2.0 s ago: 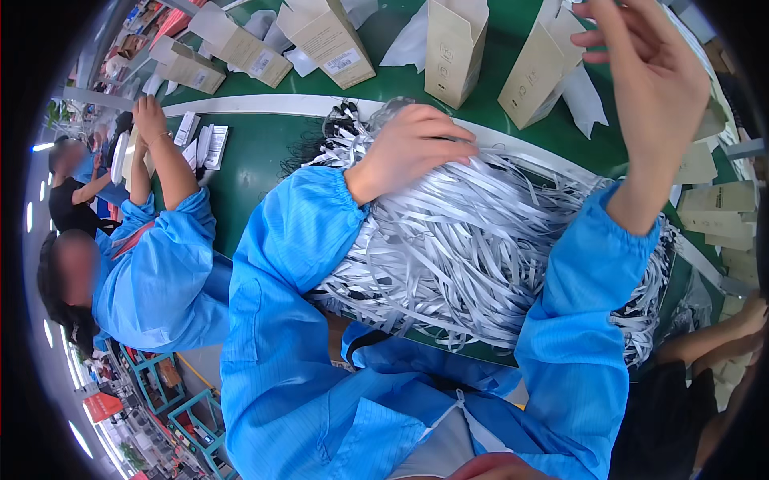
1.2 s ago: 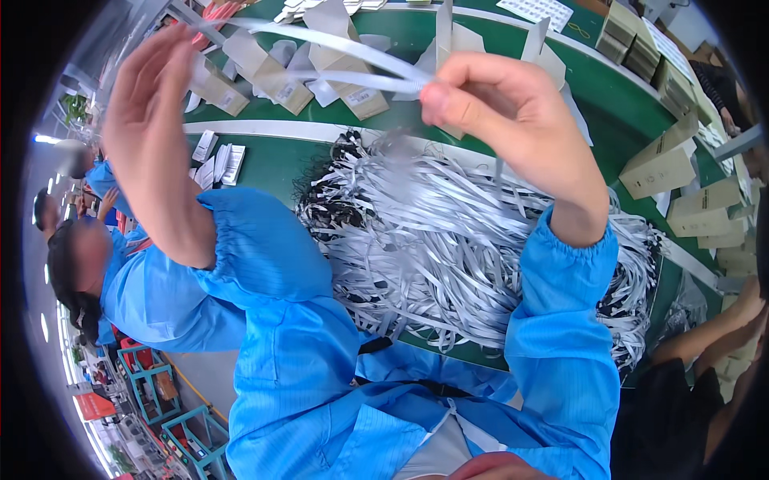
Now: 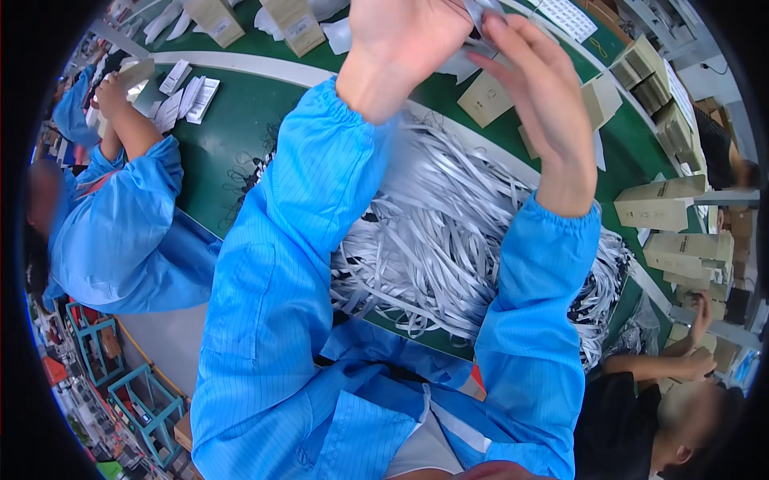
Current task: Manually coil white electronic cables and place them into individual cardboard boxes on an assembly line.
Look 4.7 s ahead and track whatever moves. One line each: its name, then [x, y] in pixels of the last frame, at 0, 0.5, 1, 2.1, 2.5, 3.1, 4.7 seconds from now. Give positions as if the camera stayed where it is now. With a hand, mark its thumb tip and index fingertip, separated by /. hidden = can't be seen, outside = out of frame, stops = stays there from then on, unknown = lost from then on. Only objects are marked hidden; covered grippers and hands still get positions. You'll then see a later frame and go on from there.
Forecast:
white flat cable with black end: hidden hidden hidden hidden hidden [511, 188] [553, 98]
small tan cardboard box: [490, 94] hidden hidden [556, 93] [560, 102] [580, 147] [580, 147]
left hand: outside outside/[530, 11] [571, 80]/[571, 44] [555, 122]/[531, 30] [548, 117]/[537, 79] [497, 179]/[504, 169] [547, 98]/outside
right hand: [510, 25]/[485, 17] [532, 21]/[456, 5] [620, 33]/outside [566, 62]/[570, 49] [592, 67]/[600, 65] [597, 465]/outside [571, 93]/[568, 72]

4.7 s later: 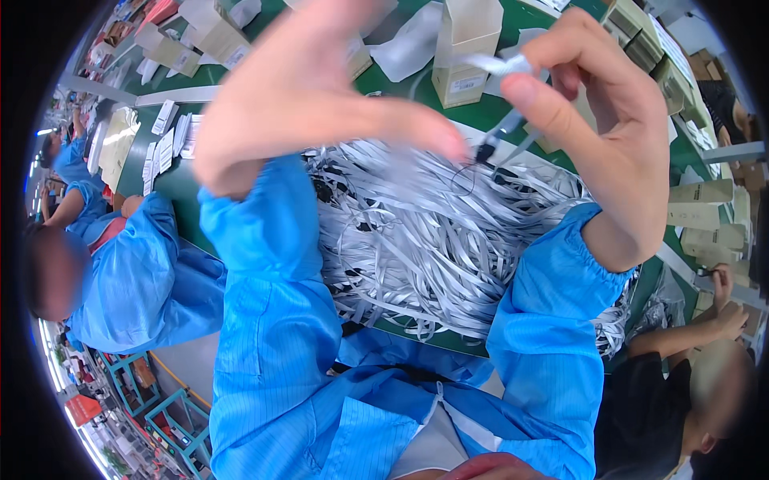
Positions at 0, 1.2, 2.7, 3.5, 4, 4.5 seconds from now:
white flat cable with black end: [502, 90] [481, 34] hidden hidden hidden hidden
white flat cable with black end: hidden hidden [496, 115] outside [634, 100] [433, 30]
left hand: [486, 98]/outside outside [486, 104]/[491, 102] outside [478, 59]/[524, 71] outside
right hand: [523, 80]/[518, 52] [474, 43]/[457, 4] [539, 43]/[554, 29] [537, 56]/[481, 50] unknown

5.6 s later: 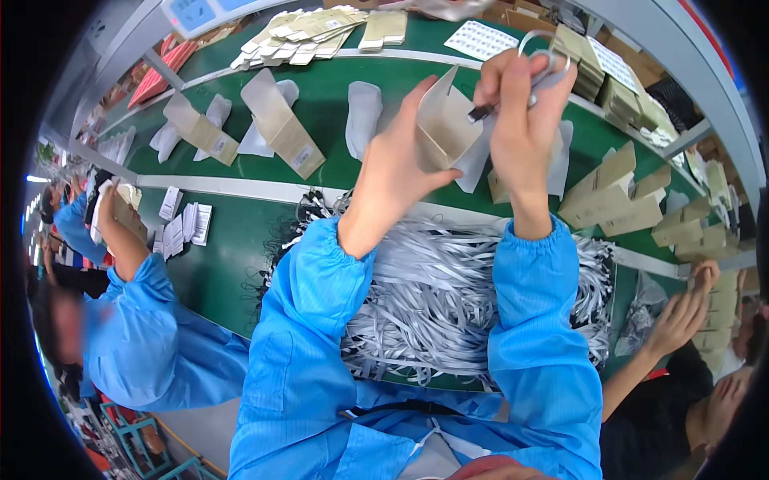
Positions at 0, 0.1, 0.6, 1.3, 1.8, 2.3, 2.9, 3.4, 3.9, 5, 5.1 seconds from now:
white flat cable with black end: [535, 70] [465, 77] hidden hidden hidden hidden hidden hidden hidden hidden hidden
white flat cable with black end: hidden hidden hidden hidden [471, 178] [476, 190] [407, 114] [381, 133] [554, 106] [592, 157] [517, 148]
small tan cardboard box: [447, 122] [430, 132] [442, 125] [534, 142] stops
small tan cardboard box: [284, 126] [284, 126] [284, 126] [284, 126] [284, 126] [284, 126] [284, 126] [284, 126] [284, 126] [481, 186] [456, 179]
left hand: [461, 167]/[429, 83] [456, 166]/[422, 87] [456, 159]/[425, 93] [444, 256]/[455, 247] [425, 168]/[439, 153] [417, 163]/[424, 157] [351, 109]/[366, 109] [341, 113]/[353, 110] [431, 148]/[414, 103] [478, 230]/[457, 156] [466, 222]/[446, 143]
right hand: [491, 62]/[505, 56] [446, 87]/[466, 74] [435, 135]/[446, 117] [444, 144]/[445, 128] [442, 229]/[383, 179] [479, 145]/[460, 161] [444, 181]/[478, 136] [399, 148]/[404, 143] [530, 91]/[539, 105] [606, 149]/[590, 137] [496, 126]/[499, 105]

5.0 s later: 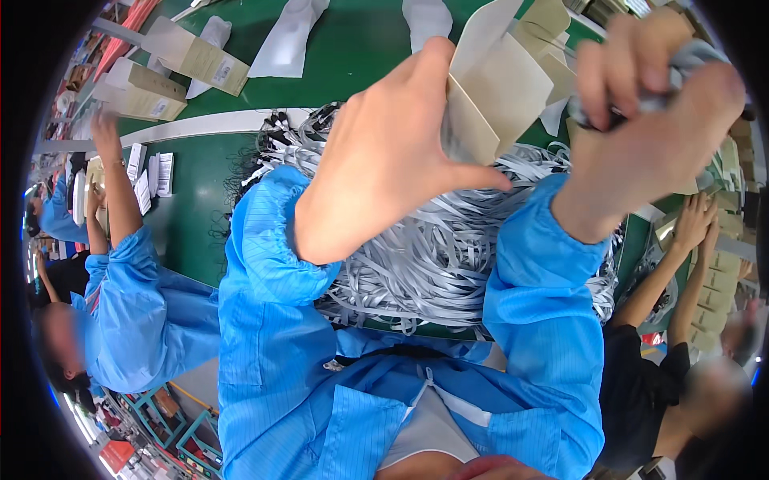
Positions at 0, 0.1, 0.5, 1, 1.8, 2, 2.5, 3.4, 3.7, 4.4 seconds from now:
white flat cable with black end: [679, 70] [573, 12] outside [437, 15] hidden hidden hidden hidden hidden hidden
small tan cardboard box: [490, 94] [452, 81] [368, 10] [395, 39] [413, 57] [415, 58] [435, 63] [442, 45] [445, 48] hidden
left hand: [482, 157]/[455, 52] [466, 145]/[437, 34] [411, 98]/[376, 32] [438, 95]/[380, 34] [425, 104]/[396, 42] [431, 105]/[402, 41] [430, 109]/[408, 42] [399, 97]/[394, 67] [436, 129]/[427, 124] [445, 49]/[481, 49]
right hand: [700, 64]/[675, 40] outside [370, 27]/outside outside [434, 77]/[426, 60] [441, 75]/[428, 53] [452, 78]/[442, 52] [438, 44]/[445, 21] [432, 37]/[441, 10] [457, 32]/outside

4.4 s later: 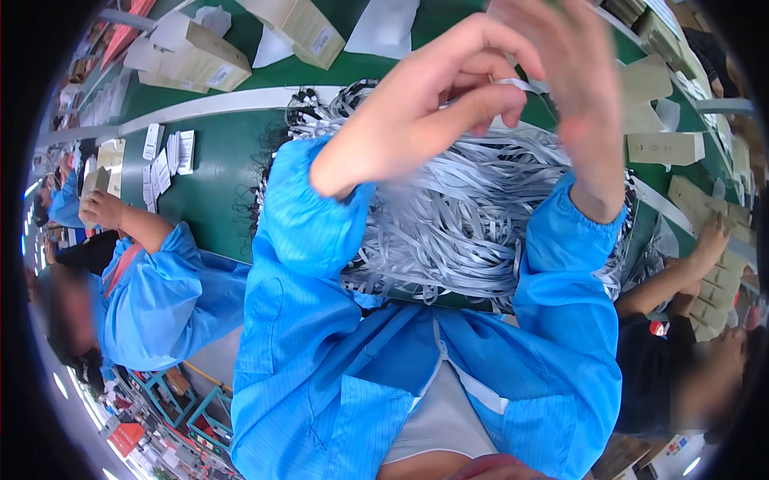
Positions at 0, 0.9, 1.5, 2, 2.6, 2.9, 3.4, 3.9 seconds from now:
white flat cable with black end: [523, 86] [492, 74] [522, 39] [515, 48] [524, 93] [546, 129] hidden hidden
small tan cardboard box: [303, 29] [303, 29] [303, 29] [303, 29] [303, 29] [432, 15] [509, 57] [405, 11]
left hand: [531, 81]/[554, 79] [519, 122]/[532, 33] outside/[548, 17] outside/[521, 22] outside [435, 58]/outside [504, 121]/[511, 11] [433, 11]/outside
right hand: [554, 82]/outside [491, 89]/[489, 56] [566, 68]/[583, 57] [506, 62]/[522, 14] [578, 88]/[570, 71] [607, 134]/[602, 115] [553, 94]/[560, 49] [492, 111]/[496, 102]

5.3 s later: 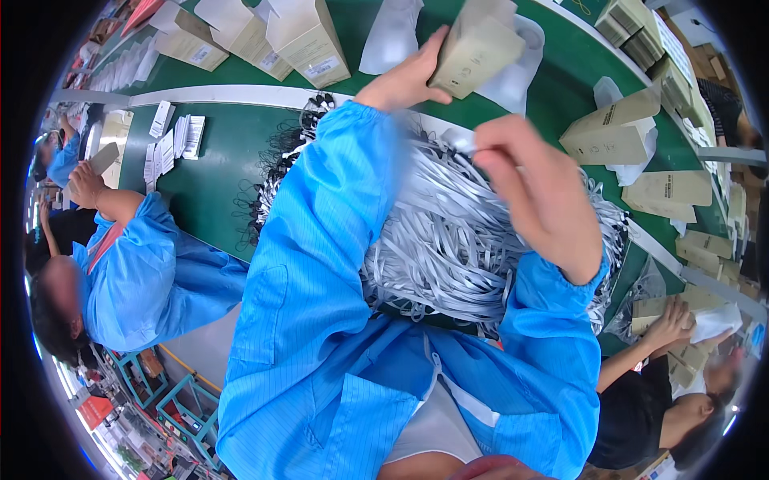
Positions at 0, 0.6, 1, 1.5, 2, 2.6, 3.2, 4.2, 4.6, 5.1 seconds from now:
white flat cable with black end: [460, 142] [415, 101] [378, 13] [619, 126] [458, 75] [518, 144] [604, 140] [537, 98] [526, 105] [500, 180]
small tan cardboard box: [308, 43] [308, 43] [308, 43] [308, 43] [308, 43] [308, 43] [308, 43] [308, 43] [378, 51] [449, 69]
left hand: [452, 95]/[452, 41] [301, 43]/[341, 61] [194, 76]/[217, 87] [510, 164]/[523, 130] [445, 37]/[470, 70] [513, 199]/[562, 111] [592, 162]/[605, 175] [507, 3]/[548, 38] [493, 20]/[485, 32] [437, 14]/[425, 18]
right hand: [478, 160]/[484, 144] [500, 183]/[504, 177] [663, 134]/[633, 117] [737, 193]/[686, 139] [464, 150]/[465, 130] [512, 158]/[526, 137] [651, 128]/[630, 112] [559, 95]/[581, 54] [561, 128]/[569, 105] [534, 169]/[531, 154]

